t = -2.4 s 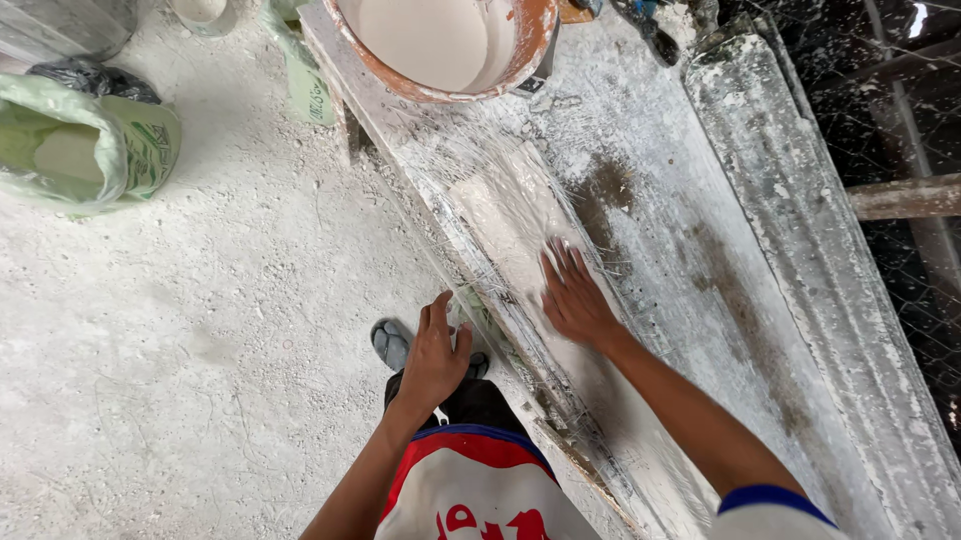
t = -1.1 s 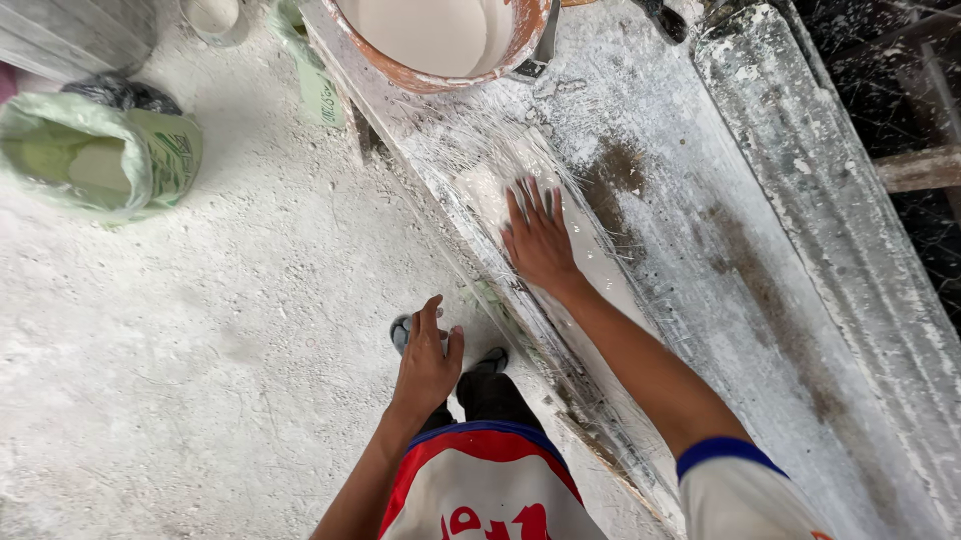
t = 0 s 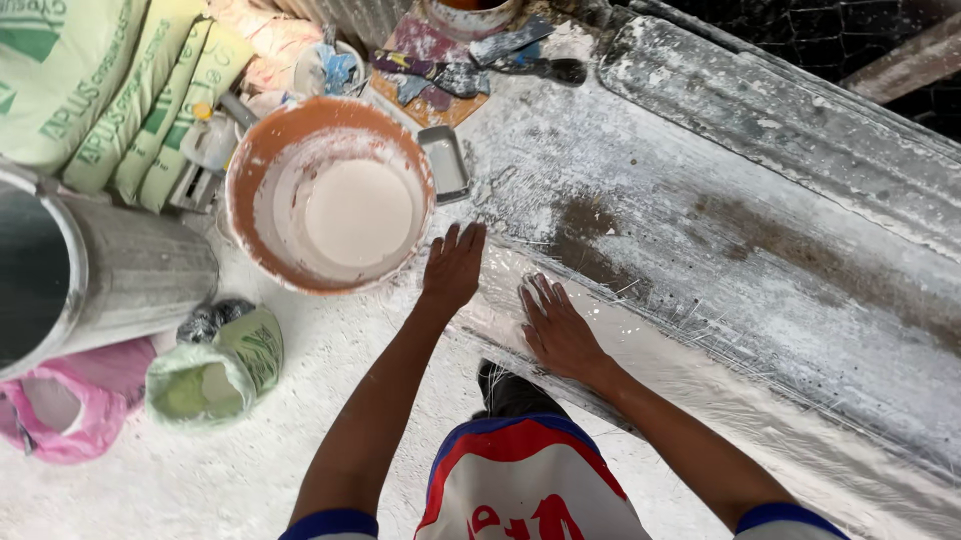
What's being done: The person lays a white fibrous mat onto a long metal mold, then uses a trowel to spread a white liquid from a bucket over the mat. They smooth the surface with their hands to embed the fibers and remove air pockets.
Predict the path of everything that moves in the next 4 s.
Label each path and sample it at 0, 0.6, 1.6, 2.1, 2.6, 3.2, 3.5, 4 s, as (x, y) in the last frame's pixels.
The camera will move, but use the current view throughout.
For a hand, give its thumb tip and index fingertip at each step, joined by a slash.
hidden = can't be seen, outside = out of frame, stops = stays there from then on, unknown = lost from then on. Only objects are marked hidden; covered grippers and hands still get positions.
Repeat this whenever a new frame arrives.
white fibrous mat: (676, 382) (654, 346) (726, 396) (717, 385) (730, 389) (845, 461) (849, 462) (902, 488)
left hand: (470, 258)/(480, 224) (449, 255)/(452, 244) (620, 296)/(657, 297) (559, 252)/(608, 258) (609, 281)/(642, 289) (766, 380)/(798, 384) (839, 422)/(874, 426) (898, 460)/(929, 460)
right hand: (525, 327)/(525, 290) (517, 239)/(508, 248) (635, 324)/(672, 319) (618, 296)/(650, 298) (643, 320)/(675, 316) (797, 427)/(829, 423) (865, 468)/(897, 463) (929, 497)/(950, 491)

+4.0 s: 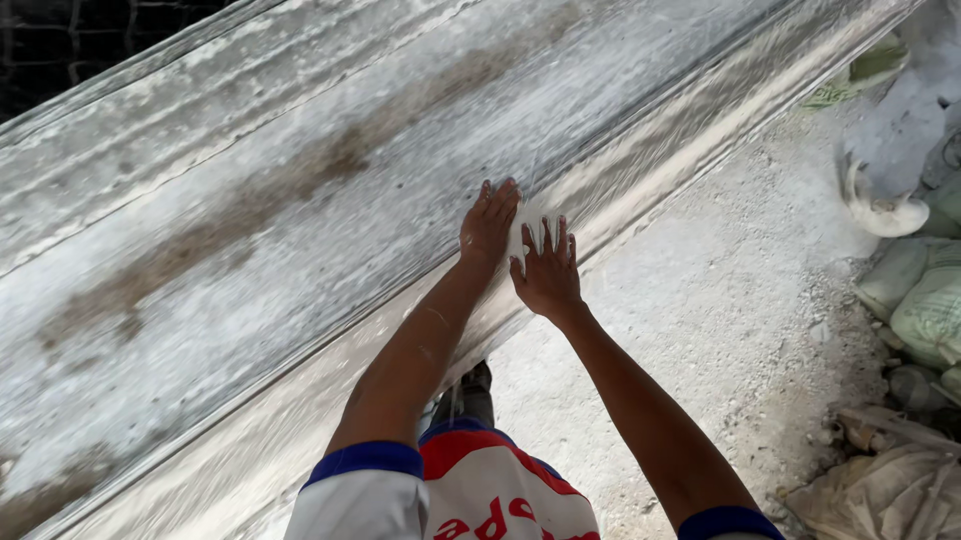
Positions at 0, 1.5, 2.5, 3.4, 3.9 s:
white fibrous mat: (518, 255) (555, 245) (656, 159) outside outside
left hand: (503, 230)/(518, 196) (418, 283)/(428, 252) (541, 184)/(570, 145) (756, 38)/outside (793, 42)/outside
right hand: (513, 260)/(526, 224) (547, 235)/(529, 211) (637, 145)/(646, 109) (805, 26)/outside (836, 22)/outside

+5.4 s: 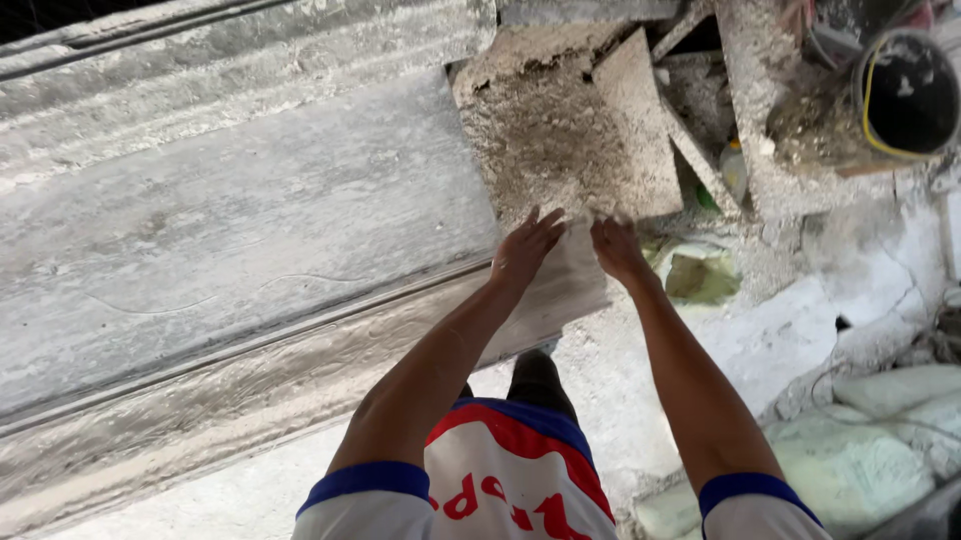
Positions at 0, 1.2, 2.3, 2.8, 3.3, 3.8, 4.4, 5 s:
white fibrous mat: (300, 382) (350, 309) (370, 278) (364, 287) (363, 279) (376, 279) (368, 282) (364, 313)
left hand: (521, 260)/(561, 233) (594, 141)/(595, 115) (628, 210)/(625, 194) (566, 219)/(553, 218) (625, 245)/(607, 212) (621, 240)/(609, 212) (620, 306)/(597, 285) (610, 313)/(592, 287)
right hand: (594, 217)/(601, 233) (714, 39)/(758, 40) (685, 198)/(686, 196) (623, 227)/(611, 203) (622, 217)/(620, 199) (634, 222)/(615, 200) (643, 236)/(611, 210) (606, 251)/(583, 219)

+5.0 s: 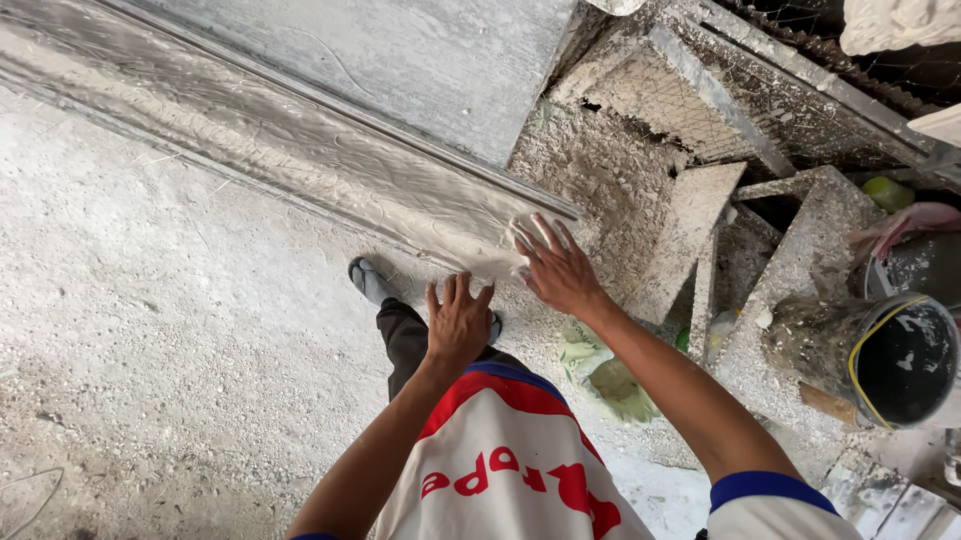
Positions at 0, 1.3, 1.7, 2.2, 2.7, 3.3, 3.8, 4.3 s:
white fibrous mat: (300, 147) (231, 137) (172, 110) (133, 81) (43, 61) outside outside outside
left hand: (488, 310)/(490, 281) (381, 253)/(369, 229) (271, 200)/(261, 184) (118, 121)/(129, 127) (143, 145)/(138, 124) (23, 135)/outside outside outside
right hand: (519, 267)/(522, 233) (375, 226)/(364, 185) (270, 172)/(254, 136) (123, 105)/(106, 68) (180, 119)/(165, 79) (22, 102)/outside outside outside

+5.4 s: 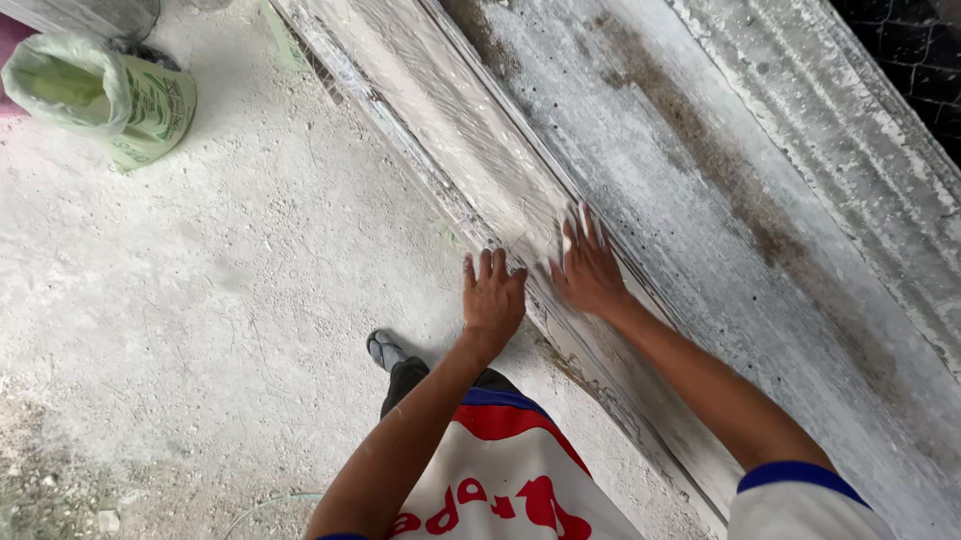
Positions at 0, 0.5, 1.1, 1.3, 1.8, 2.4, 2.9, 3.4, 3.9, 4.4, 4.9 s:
white fibrous mat: (548, 247) (528, 231) (502, 227) (499, 212) (489, 191) (499, 228) (492, 243) (507, 256) (526, 278) stops
left hand: (515, 282)/(517, 279) (469, 240)/(459, 221) (364, 122)/(354, 105) (340, 96)/(329, 70) outside (278, 2)/outside (323, 26)/(327, 14) (313, 8)/(319, 9) outside (319, 3)/outside outside
right hand: (545, 256)/(562, 220) (475, 217)/(476, 182) (371, 101)/(373, 63) (346, 70)/(352, 31) (322, 3)/outside (394, 18)/(401, 15) (383, 14)/(404, 15) (375, 49)/(380, 28) (369, 68)/(376, 33) (392, 86)/(404, 64) (443, 147)/(459, 147)

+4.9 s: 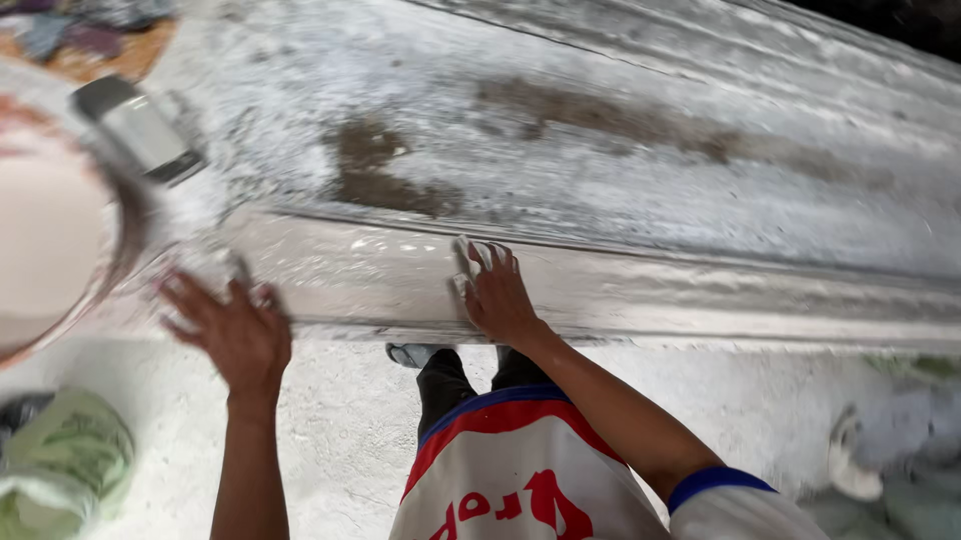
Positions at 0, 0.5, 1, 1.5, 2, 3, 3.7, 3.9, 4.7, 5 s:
left hand: (262, 288)/(232, 256) (424, 328)/(405, 288) (348, 344)/(304, 326) (306, 409)/(252, 413) (364, 420)/(325, 437) (880, 434)/(862, 437) outside outside outside outside
right hand: (468, 286)/(474, 271) (514, 286)/(523, 255) (432, 297)/(440, 275) (251, 256)/(265, 209) (478, 288)/(480, 250) (867, 287)/(864, 254) outside outside outside outside

